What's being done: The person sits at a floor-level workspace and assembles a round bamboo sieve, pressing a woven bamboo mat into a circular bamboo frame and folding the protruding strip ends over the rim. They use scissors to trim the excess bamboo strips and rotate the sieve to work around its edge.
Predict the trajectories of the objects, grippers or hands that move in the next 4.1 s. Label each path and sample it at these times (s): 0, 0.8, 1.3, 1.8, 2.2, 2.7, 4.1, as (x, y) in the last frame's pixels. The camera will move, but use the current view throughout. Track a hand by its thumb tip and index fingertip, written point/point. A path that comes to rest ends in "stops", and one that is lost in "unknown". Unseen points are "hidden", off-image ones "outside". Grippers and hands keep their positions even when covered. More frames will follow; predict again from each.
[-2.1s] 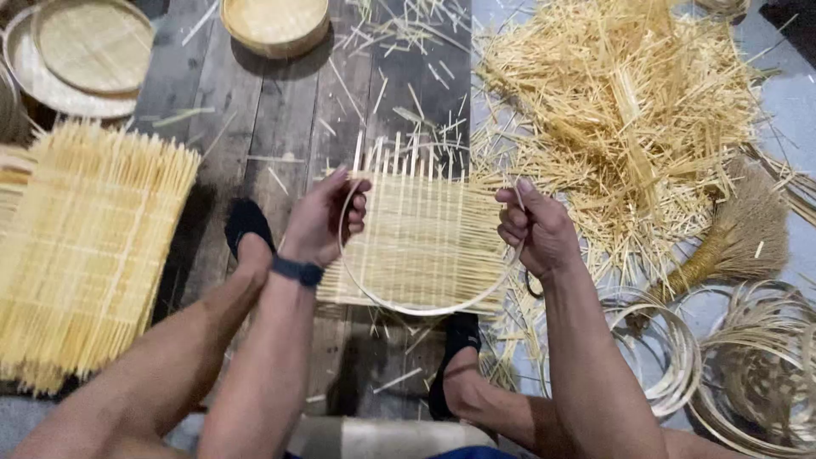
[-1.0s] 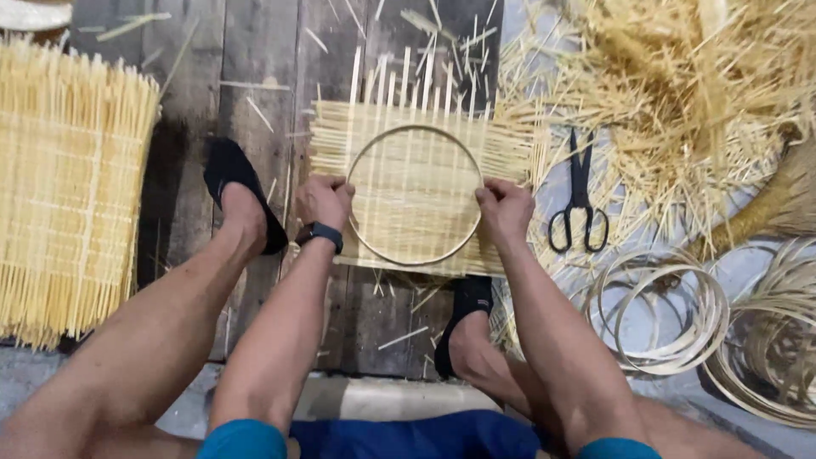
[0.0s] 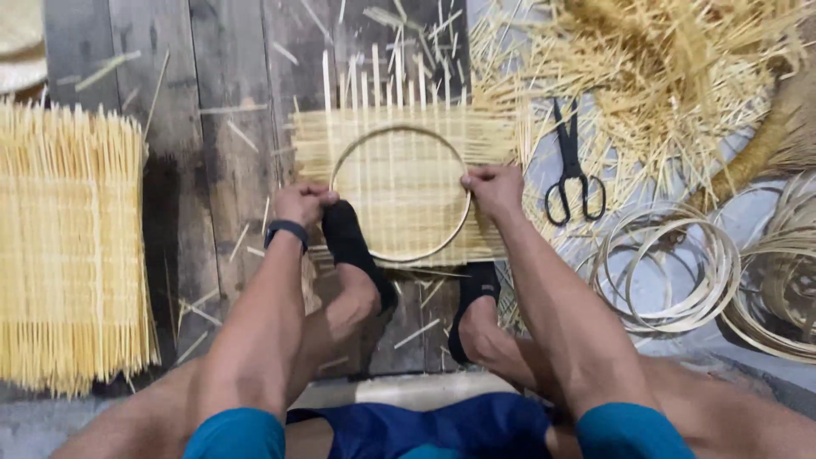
thin bamboo hoop: (400, 194) (399, 210) (419, 209) (419, 200) (415, 209) (400, 219) (408, 208)
woven bamboo mat: (400, 185) (400, 185) (422, 197) (423, 188) (418, 200) (401, 211) (408, 204)
left hand: (334, 193)/(327, 187) (336, 195)/(327, 188) (411, 132)/(405, 133) (408, 128)/(407, 132) (407, 136)/(408, 132) (399, 141)/(388, 151) (368, 148)/(360, 165)
right hand: (465, 180)/(472, 174) (467, 191)/(469, 184) (387, 270)/(389, 225) (386, 265)/(389, 228) (424, 137)/(426, 131) (431, 136)/(430, 132) (450, 146)/(459, 116)

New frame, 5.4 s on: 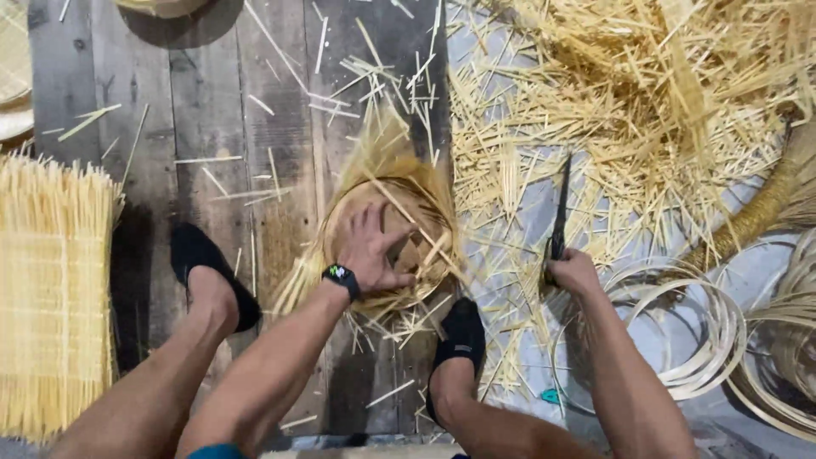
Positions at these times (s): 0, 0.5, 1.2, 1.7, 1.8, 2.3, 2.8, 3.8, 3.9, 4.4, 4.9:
thin bamboo hoop: (389, 242) (389, 228) (391, 241) (403, 246) (403, 242) (393, 241) (385, 242) (390, 256) (393, 259) (389, 257) (387, 262)
woven bamboo mat: (386, 229) (385, 222) (386, 238) (396, 233) (399, 229) (387, 235) (383, 232) (388, 244) (391, 248) (386, 247) (386, 255)
round wooden mold: (386, 242) (389, 231) (391, 241) (402, 247) (402, 243) (393, 242) (385, 242) (390, 256) (393, 259) (389, 258) (388, 264)
black scissors: (557, 236) (528, 286) (488, 256) (488, 234) (497, 229) (498, 227) (490, 225) (480, 224) (472, 218) (460, 215) (457, 216)
left hand: (409, 289)/(420, 229) (369, 206)/(337, 185) (353, 227)/(319, 221) (446, 248)/(375, 208) (442, 258)/(375, 208) (417, 276)/(390, 201) (430, 267)/(381, 205) (398, 269)/(419, 224) (397, 275)/(419, 228) (429, 274)/(406, 228) (417, 295)/(414, 241)
right hand: (547, 264)/(552, 266) (523, 310)/(548, 311) (498, 291)/(516, 285) (490, 259)/(519, 246) (494, 257)/(524, 251) (506, 251)/(520, 237) (509, 246)/(526, 241) (505, 251)/(518, 237) (491, 253)/(499, 227) (475, 240)/(478, 211) (469, 225)/(479, 216)

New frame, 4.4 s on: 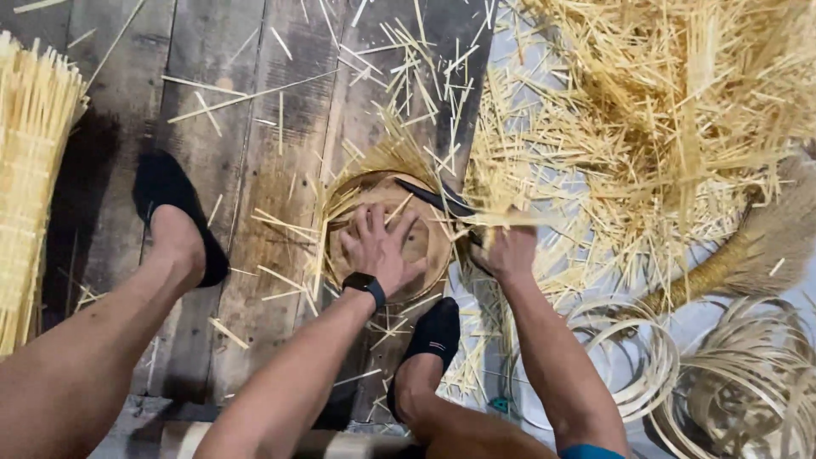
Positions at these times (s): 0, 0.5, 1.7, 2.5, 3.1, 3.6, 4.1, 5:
thin bamboo hoop: (386, 237) (382, 242) (372, 232) (373, 236) (369, 239) (380, 243) (391, 248) (372, 263)
round wooden mold: (386, 238) (382, 244) (372, 233) (373, 236) (369, 239) (380, 243) (391, 248) (374, 263)
black scissors: (459, 210) (452, 210) (455, 210) (438, 211) (450, 214) (551, 255) (602, 188) (524, 278)
left hand: (424, 264)/(411, 212) (405, 282)/(415, 227) (402, 266)/(402, 212) (395, 261)/(388, 197) (374, 251)/(402, 214) (382, 268)/(412, 226) (417, 253)/(365, 205) (406, 194)/(380, 180)
right hand: (473, 240)/(485, 212) (468, 223)/(479, 217) (477, 230)/(491, 216) (466, 238)/(484, 216) (486, 232)/(488, 234) (527, 258)/(540, 270) (570, 212)/(595, 237) (437, 248)/(436, 249)

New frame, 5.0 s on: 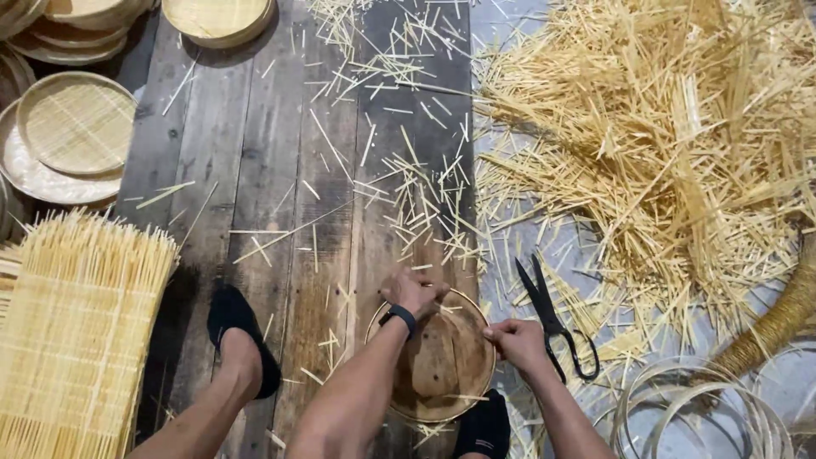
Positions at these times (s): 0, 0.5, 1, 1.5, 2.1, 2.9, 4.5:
thin bamboo hoop: (431, 353) (431, 347) (429, 357) (430, 330) (426, 333) (459, 324) (316, 15)
woven bamboo mat: hidden hidden hidden hidden hidden (458, 319) (316, 15)
round wooden mold: (432, 353) (430, 346) (428, 353) (430, 325) (426, 327) (458, 329) hidden
black scissors: (553, 325) (553, 325) (553, 325) (553, 325) (547, 316) (555, 305) (555, 305)
left hand: (448, 286)/(426, 280) (378, 314)/(376, 319) (374, 325)/(369, 328) (394, 359)/(400, 358) (401, 381)/(401, 374) (433, 359)/(401, 301) (430, 302)/(435, 314)
right hand: (487, 328)/(487, 330) (487, 354)/(485, 357) (485, 353)/(489, 366) (477, 356)/(472, 357) (547, 330)/(535, 330) (455, 335)/(469, 316) unknown

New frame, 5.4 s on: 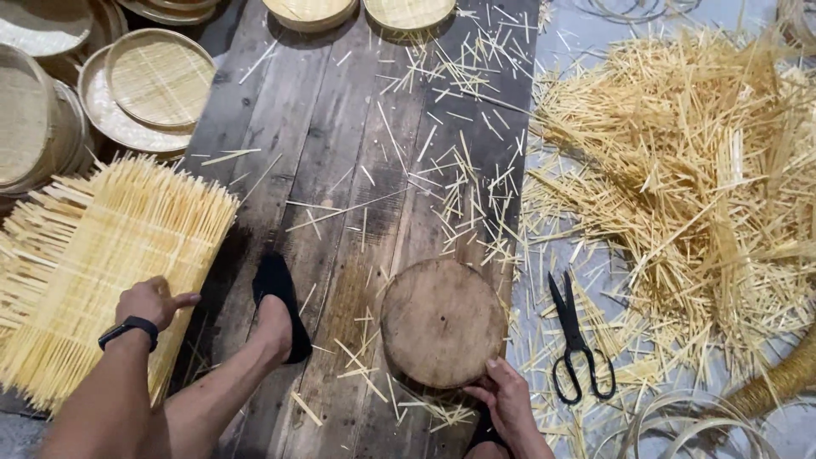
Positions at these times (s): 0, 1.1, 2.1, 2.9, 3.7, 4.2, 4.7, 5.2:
woven bamboo mat: (112, 280) (449, 301) (442, 287) (459, 286) (465, 290) (469, 298) (468, 313) (448, 301)
thin bamboo hoop: hidden hidden hidden hidden outside outside outside (540, 285)
left hand: (197, 296)/(162, 296) (413, 315)/(389, 276) (433, 335)/(451, 308) (439, 342)/(462, 312) (448, 361)/(468, 314) (453, 365)/(474, 317) (453, 356)/(473, 326) (451, 204)/(476, 222)
right hand: (492, 359)/(479, 354) (528, 340)/(556, 326) (474, 313)/(500, 287) (667, 424)/(713, 441) outside outside outside (613, 396)/(596, 373)

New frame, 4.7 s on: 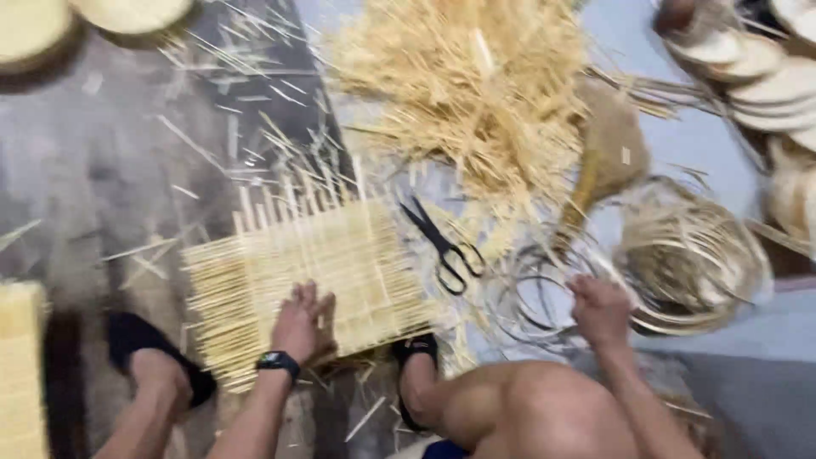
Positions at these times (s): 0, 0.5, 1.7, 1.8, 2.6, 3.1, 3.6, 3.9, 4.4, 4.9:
woven bamboo mat: (310, 280) (269, 282) stops
thin bamboo hoop: (548, 283) (328, 221) (338, 207) (368, 175) (282, 202) (284, 249) (280, 269) (288, 271) (303, 280) (306, 279)
left hand: (324, 324)/(326, 288) (200, 190)/(242, 195) (209, 195)/(202, 168) (255, 215)/(247, 187) (168, 210)/(188, 196) (187, 258)/(200, 267) (215, 293)/(208, 290) (215, 282)/(210, 279) (237, 292)/(229, 291) (235, 289)/(231, 290)
right hand: (557, 274)/(554, 269) (424, 272)/(404, 264) (405, 142)/(391, 143) (413, 135)/(402, 133) (351, 160)/(341, 165) (355, 210)/(351, 220) (334, 240)/(337, 232) (341, 245)/(346, 240) (356, 256)/(362, 250) (362, 253)/(364, 250)

